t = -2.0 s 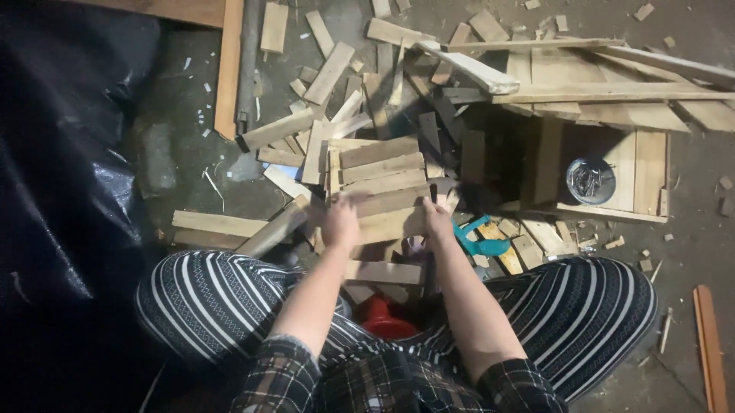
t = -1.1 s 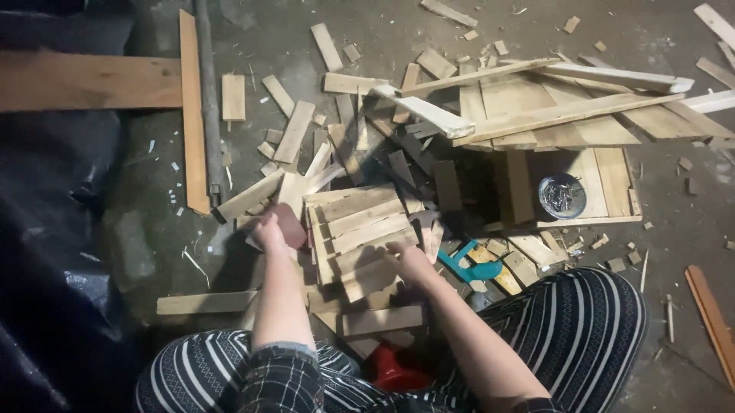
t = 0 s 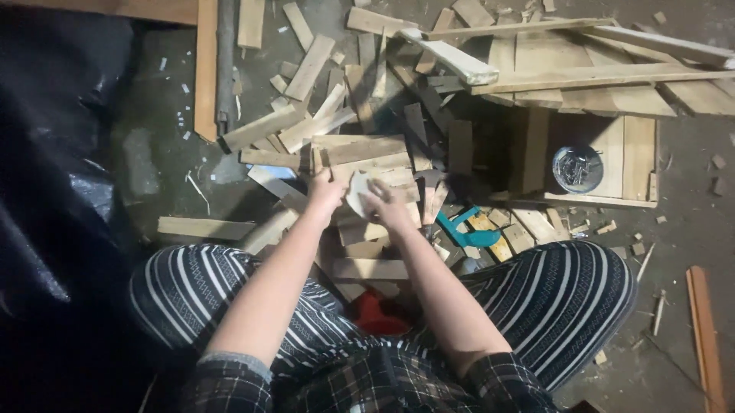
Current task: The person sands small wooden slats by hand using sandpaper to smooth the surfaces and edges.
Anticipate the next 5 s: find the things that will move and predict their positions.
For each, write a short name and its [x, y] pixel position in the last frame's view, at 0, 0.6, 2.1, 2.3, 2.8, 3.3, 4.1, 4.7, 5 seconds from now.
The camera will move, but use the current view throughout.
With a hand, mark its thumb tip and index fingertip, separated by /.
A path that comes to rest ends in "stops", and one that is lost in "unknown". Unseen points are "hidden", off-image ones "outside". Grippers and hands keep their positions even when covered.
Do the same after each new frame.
sandpaper piece, reddish with pale backing: [361, 195] [354, 179] [357, 185] [374, 187] [360, 190] [379, 180] [357, 175] [379, 187] [352, 192]
short pale wooden slat: [320, 170] [345, 177] [351, 182] [360, 182] [360, 183] [359, 178] [351, 196] [361, 189] [367, 177]
left hand: [343, 183]/[341, 175] [352, 184]/[348, 174] [357, 199]/[359, 185] [352, 167]/[348, 174] [336, 171]/[325, 165] [328, 165]/[333, 169] [355, 194]/[355, 192] [356, 201]/[351, 188] [343, 142]/[354, 170]
right hand: [365, 193]/[378, 178] [362, 198]/[349, 166] [372, 202]/[355, 171] [380, 212]/[368, 173] [370, 213]/[350, 182] [383, 201]/[374, 168] [366, 190]/[348, 166] [386, 212]/[380, 177] [353, 207]/[344, 178]

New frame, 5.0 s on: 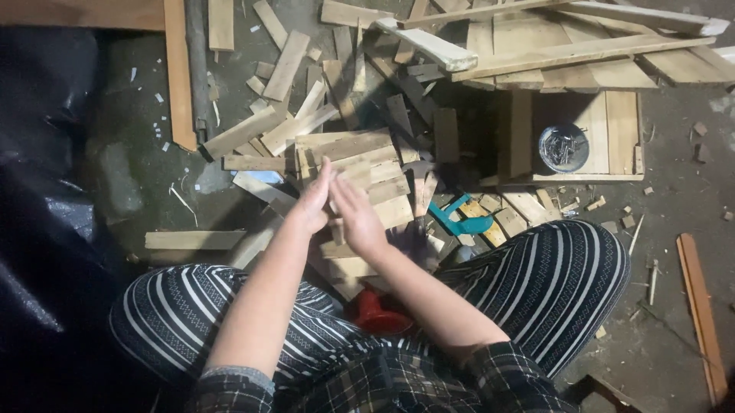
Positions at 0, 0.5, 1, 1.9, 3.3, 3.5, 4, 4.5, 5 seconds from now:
sandpaper piece, reddish with pale backing: [338, 195] [372, 145] [402, 109] [330, 155] [356, 122] [368, 122] [354, 127] [360, 122] [371, 124]
short pale wooden slat: [349, 181] [349, 158] [334, 148] [346, 137] [372, 141] [373, 150] [372, 129] [381, 115] [379, 128]
left hand: [322, 145]/[338, 171] [310, 155]/[335, 150] [284, 157]/[315, 148] [330, 174]/[332, 171] [350, 166]/[349, 152] [369, 169]/[357, 150] [383, 153]/[341, 99] [363, 143]/[368, 113] [374, 145]/[377, 118]
right hand: [339, 210]/[328, 182] [380, 173]/[361, 148] [393, 144]/[373, 112] [349, 209]/[319, 177] [398, 126]/[421, 84] [384, 147]/[402, 99] [379, 140]/[370, 156] [365, 171]/[394, 132] [392, 155]/[370, 159]

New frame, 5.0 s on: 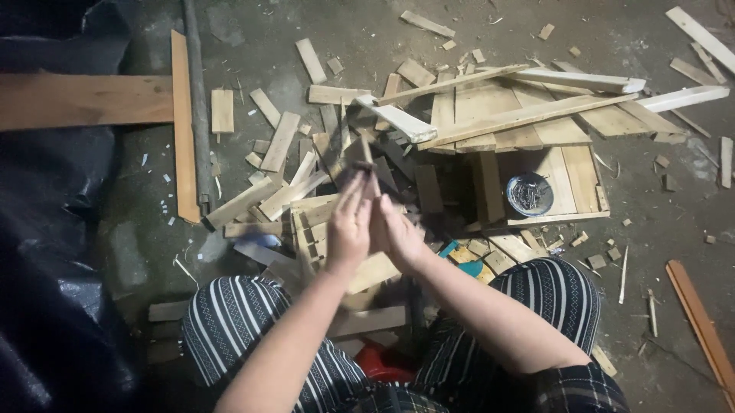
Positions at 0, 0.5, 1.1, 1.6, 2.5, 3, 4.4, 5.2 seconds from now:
sandpaper piece, reddish with pale backing: [363, 179] [340, 170] [384, 206] [340, 181] [369, 209] [387, 228] [333, 181] [345, 198]
short pale wooden slat: [370, 181] [371, 224] [390, 172] [361, 221] [371, 193] [385, 189] [364, 221] [371, 210]
left hand: [367, 196]/[368, 174] [351, 195]/[351, 174] [388, 236]/[396, 213] [344, 194]/[341, 175] [374, 236]/[380, 214] [394, 258]/[399, 234] [345, 205]/[342, 187] [356, 222]/[357, 205]
right hand: [383, 203]/[365, 207] [366, 205]/[352, 222] [408, 174]/[387, 190] [372, 221]/[351, 222] [386, 188]/[367, 201] [401, 191]/[393, 203] [372, 215]/[364, 203] [384, 208]/[380, 196]

